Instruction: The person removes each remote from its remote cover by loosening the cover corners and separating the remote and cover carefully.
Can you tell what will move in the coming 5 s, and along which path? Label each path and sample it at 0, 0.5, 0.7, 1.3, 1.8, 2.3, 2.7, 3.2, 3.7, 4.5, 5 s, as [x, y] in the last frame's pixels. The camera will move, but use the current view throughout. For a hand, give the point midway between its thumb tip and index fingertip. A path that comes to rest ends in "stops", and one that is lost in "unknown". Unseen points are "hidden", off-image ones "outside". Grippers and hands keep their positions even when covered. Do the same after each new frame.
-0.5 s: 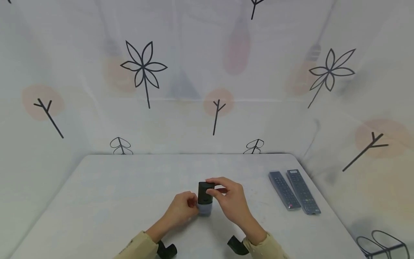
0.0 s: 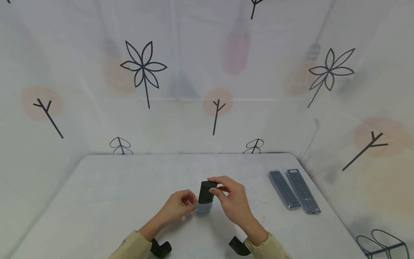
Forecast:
black remote control: [206, 196] [205, 197] [204, 197] [207, 192] [209, 189] [212, 189] [214, 188] [216, 191] [217, 189] [219, 192] [219, 198]
translucent silicone remote cover: [204, 208] [200, 210] [197, 210] [193, 203] [192, 196] [193, 192] [195, 191] [195, 189] [195, 186] [196, 191] [196, 193]
left hand: [201, 205] [203, 198] [204, 200] [198, 195] [193, 192] [192, 192] [190, 192] [188, 190] [188, 184] [187, 189] [191, 191]
right hand: [214, 186] [216, 187] [215, 188] [220, 184] [222, 182] [227, 184] [232, 183] [233, 188] [235, 188] [240, 190] [236, 197]

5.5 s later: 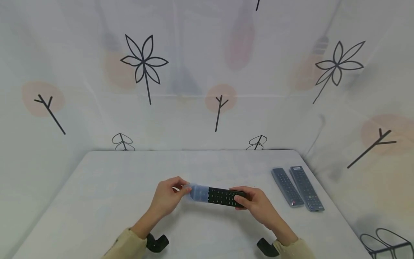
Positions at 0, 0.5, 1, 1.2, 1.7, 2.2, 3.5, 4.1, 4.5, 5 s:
black remote control: [221, 196] [219, 201] [219, 202] [219, 201] [220, 202] [222, 200] [224, 203] [232, 202] [230, 206] [227, 210]
translucent silicone remote cover: [199, 193] [196, 197] [194, 198] [194, 198] [191, 198] [187, 196] [184, 199] [174, 198] [174, 202] [169, 205]
left hand: [196, 190] [190, 192] [187, 194] [186, 194] [185, 194] [181, 194] [180, 194] [172, 192] [174, 191] [178, 192]
right hand: [238, 195] [237, 200] [237, 202] [238, 201] [239, 202] [242, 200] [245, 202] [255, 201] [251, 204] [248, 207]

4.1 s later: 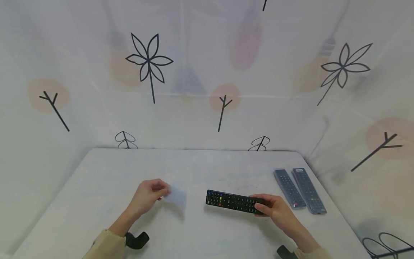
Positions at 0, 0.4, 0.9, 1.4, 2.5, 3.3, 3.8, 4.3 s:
black remote control: [234, 202] [232, 206] [229, 211] [227, 215] [222, 210] [214, 205] [207, 209] [202, 209]
translucent silicone remote cover: [177, 197] [176, 201] [171, 204] [173, 205] stops
left hand: [175, 191] [176, 191] [180, 191] [183, 194] stops
right hand: [257, 202] [254, 205] [251, 208] [247, 210] [246, 201] [238, 190] [230, 191] [224, 188]

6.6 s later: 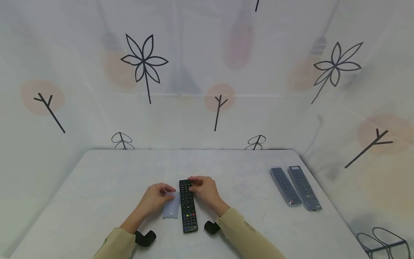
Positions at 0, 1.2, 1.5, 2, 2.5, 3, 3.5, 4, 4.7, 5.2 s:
shorter remote in bluish cover: [285, 186] [285, 186] [285, 186] [285, 186] [285, 186] [281, 183] [282, 185] [281, 185] [270, 185] [247, 189]
left hand: [179, 195] [180, 193] [182, 194] [188, 199] [190, 207] [191, 207] [191, 207] [190, 206] [188, 191] [190, 183]
right hand: [194, 185] [201, 183] [207, 182] [223, 179] [252, 176] [290, 176] [296, 184] [295, 184] [282, 183] [256, 186]

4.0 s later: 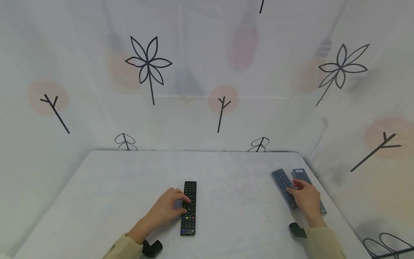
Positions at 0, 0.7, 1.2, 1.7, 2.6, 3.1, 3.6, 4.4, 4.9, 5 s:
shorter remote in bluish cover: [285, 188] [273, 188] [250, 192] [229, 203] [218, 209] [215, 207] [216, 206] [216, 206] [211, 205] [210, 205]
left hand: [193, 208] [191, 193] [193, 185] [204, 189] [208, 194] [206, 193] [207, 191] [208, 187] stops
right hand: [299, 187] [286, 185] [260, 188] [238, 198] [226, 204] [222, 208] [222, 205] [220, 206] [221, 202] [221, 199]

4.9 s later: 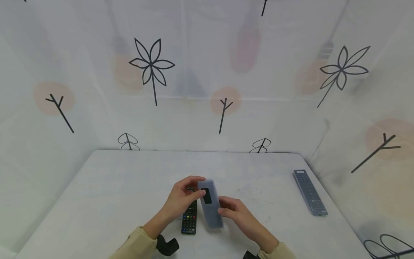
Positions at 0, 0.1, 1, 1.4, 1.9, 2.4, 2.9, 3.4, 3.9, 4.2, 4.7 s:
left hand: [210, 186] [211, 187] [218, 193] stops
right hand: [221, 201] [221, 198] [220, 192] [222, 193] [222, 192] [224, 193] [225, 191] [228, 191] [227, 190] stops

